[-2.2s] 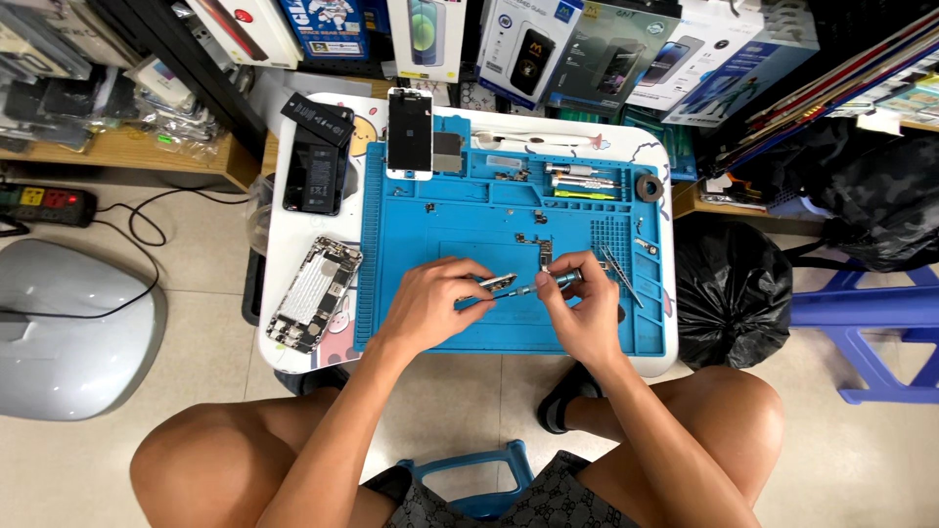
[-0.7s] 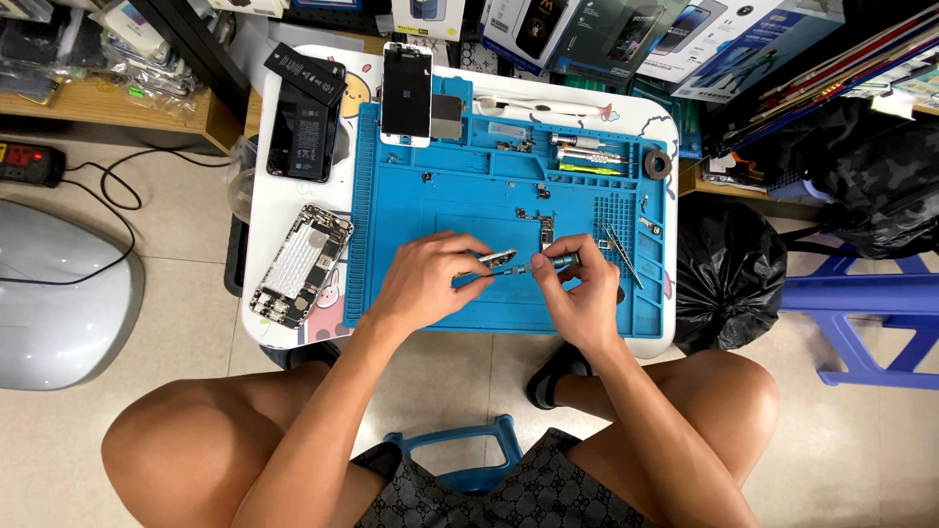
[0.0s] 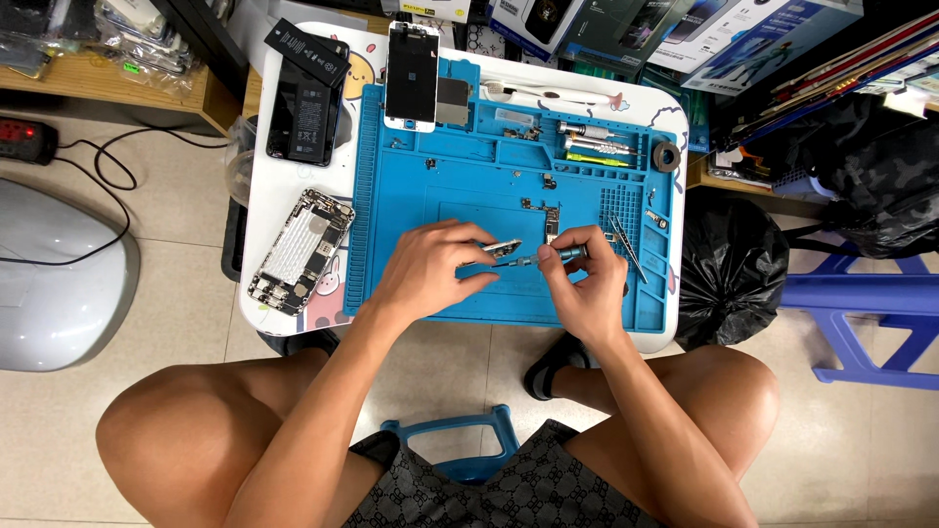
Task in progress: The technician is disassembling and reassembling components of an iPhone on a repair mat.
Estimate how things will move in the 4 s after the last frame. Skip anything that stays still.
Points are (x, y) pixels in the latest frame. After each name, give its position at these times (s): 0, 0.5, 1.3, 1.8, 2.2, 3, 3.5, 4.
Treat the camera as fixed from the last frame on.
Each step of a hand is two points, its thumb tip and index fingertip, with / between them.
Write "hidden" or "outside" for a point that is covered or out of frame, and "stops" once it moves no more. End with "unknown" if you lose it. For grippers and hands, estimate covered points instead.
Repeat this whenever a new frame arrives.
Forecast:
blue precision screwdriver: (541, 258) (542, 256) (517, 252) (513, 251) (514, 250) (526, 251) stops
left hand: (492, 269)/(492, 265) (462, 264)/(485, 245) (463, 260)/(486, 245) (464, 259)/(485, 243) (463, 259)/(485, 242) (473, 275)/(485, 245) stops
right hand: (547, 247)/(556, 247) (547, 240)/(555, 241) (504, 241)/(507, 243) (501, 240)/(505, 242) (500, 241)/(504, 244) (514, 241)/(520, 243) stops

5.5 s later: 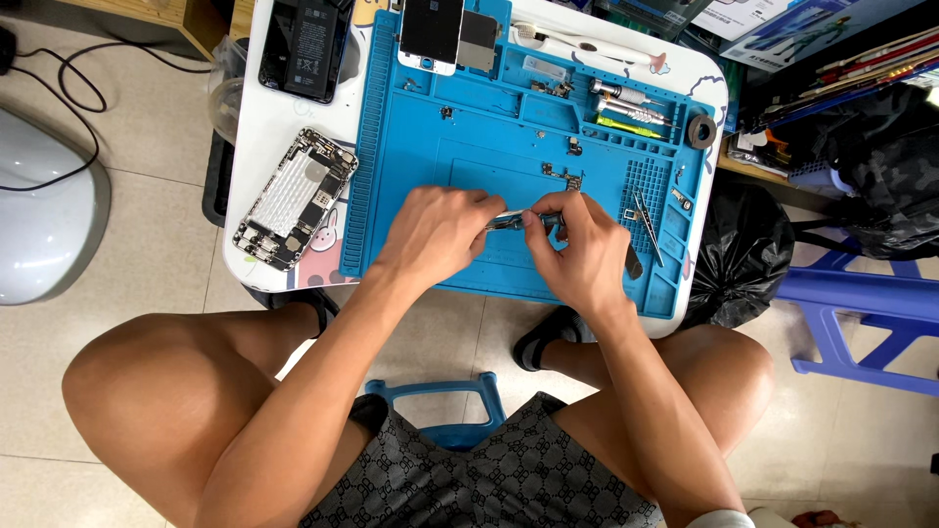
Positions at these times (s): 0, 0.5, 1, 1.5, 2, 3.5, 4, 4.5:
left hand: (473, 228)/(499, 213) (471, 226)/(499, 210) (472, 226)/(496, 213) (472, 227)/(498, 211) (473, 224)/(500, 210) (487, 232)/(487, 221) stops
right hand: (530, 211)/(538, 213) (528, 209)/(536, 211) (527, 210)/(535, 212) (527, 209)/(535, 213) (529, 209)/(535, 212) (514, 220)/(528, 227) (510, 216)/(524, 231) (520, 207)/(533, 218)

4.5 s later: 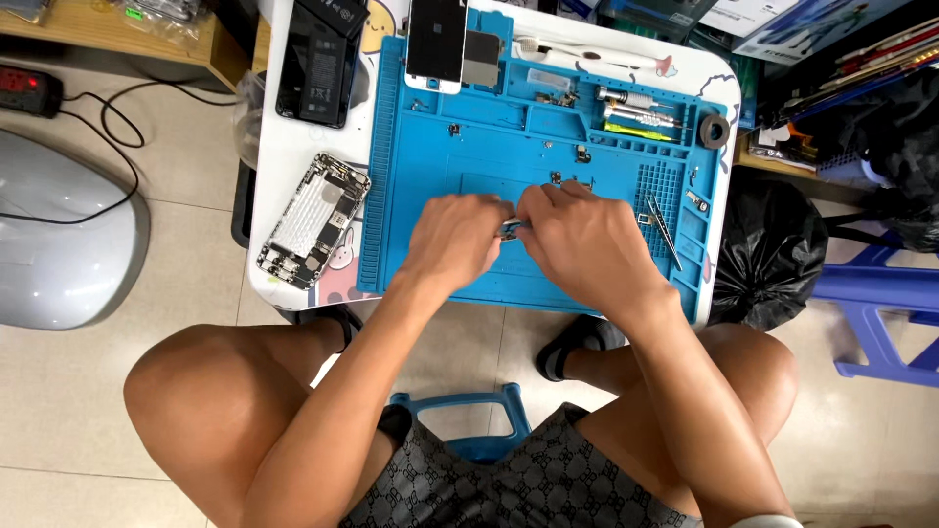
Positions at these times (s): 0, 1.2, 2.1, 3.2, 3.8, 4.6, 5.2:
left hand: (488, 239)/(494, 235) (483, 229)/(503, 227) (484, 231)/(493, 234) (488, 233)/(497, 233) (491, 232)/(490, 241) (490, 237)/(491, 238) (480, 232)/(473, 243)
right hand: (528, 218)/(542, 228) (533, 229)/(548, 228) (519, 231)/(531, 238) (533, 229)/(534, 229) (525, 228)/(535, 231) (526, 220)/(535, 227) (509, 203)/(509, 198)

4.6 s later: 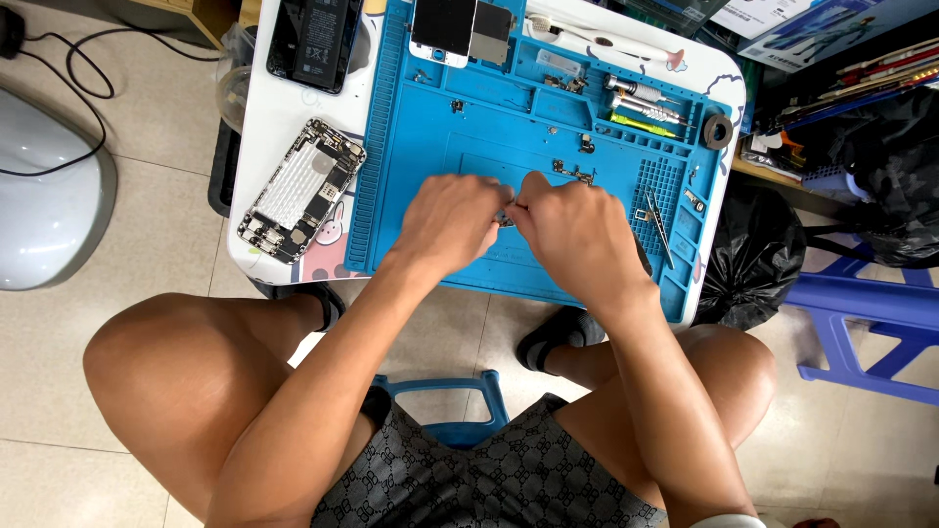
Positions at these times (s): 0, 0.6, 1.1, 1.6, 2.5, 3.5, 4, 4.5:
left hand: (489, 219)/(490, 220) (480, 214)/(472, 224) stops
right hand: (529, 204)/(539, 212) (515, 184)/(515, 179) (509, 184)/(513, 186) (515, 189)/(515, 188) (511, 193)/(512, 206) (507, 195)/(508, 205) (523, 193)/(526, 205) (522, 196)/(532, 207)

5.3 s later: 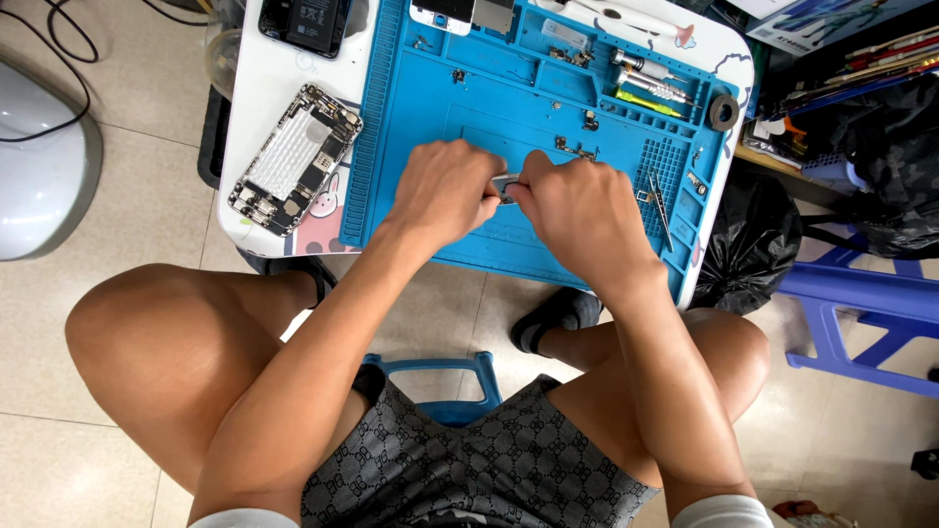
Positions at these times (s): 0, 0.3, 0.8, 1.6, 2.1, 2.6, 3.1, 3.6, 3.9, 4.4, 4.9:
right hand: (532, 183)/(541, 191) (530, 190)/(536, 198) (522, 195)/(539, 189) (523, 193)/(554, 202) (524, 190)/(557, 199) (528, 189)/(548, 189) (517, 177)/(519, 170) (519, 172)/(518, 172) (527, 167)/(528, 172) (522, 163)/(534, 183) (517, 183)/(525, 191)

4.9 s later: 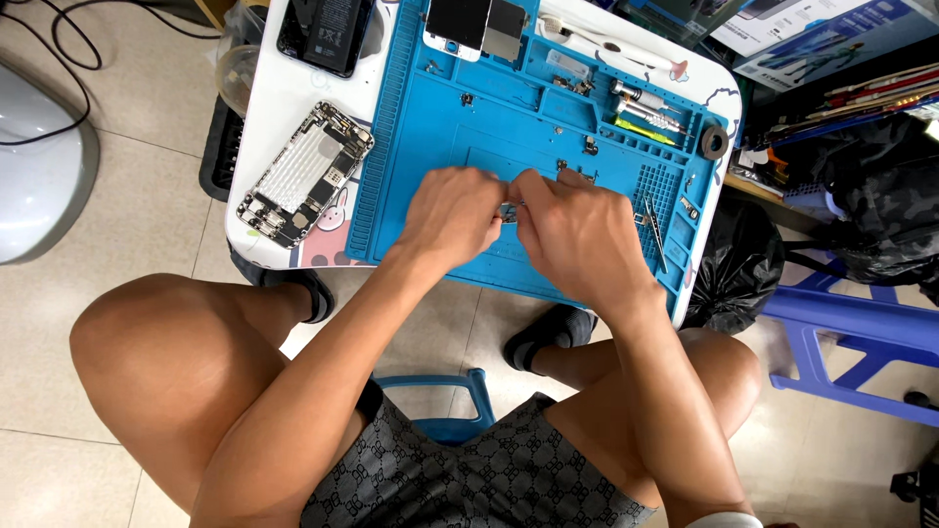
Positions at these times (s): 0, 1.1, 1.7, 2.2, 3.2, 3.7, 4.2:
right hand: (523, 205)/(530, 213) (531, 192)/(535, 204) (529, 193)/(529, 191) (527, 196)/(530, 192) (530, 194)/(531, 199) (532, 205)/(544, 214) (528, 199)/(530, 200)

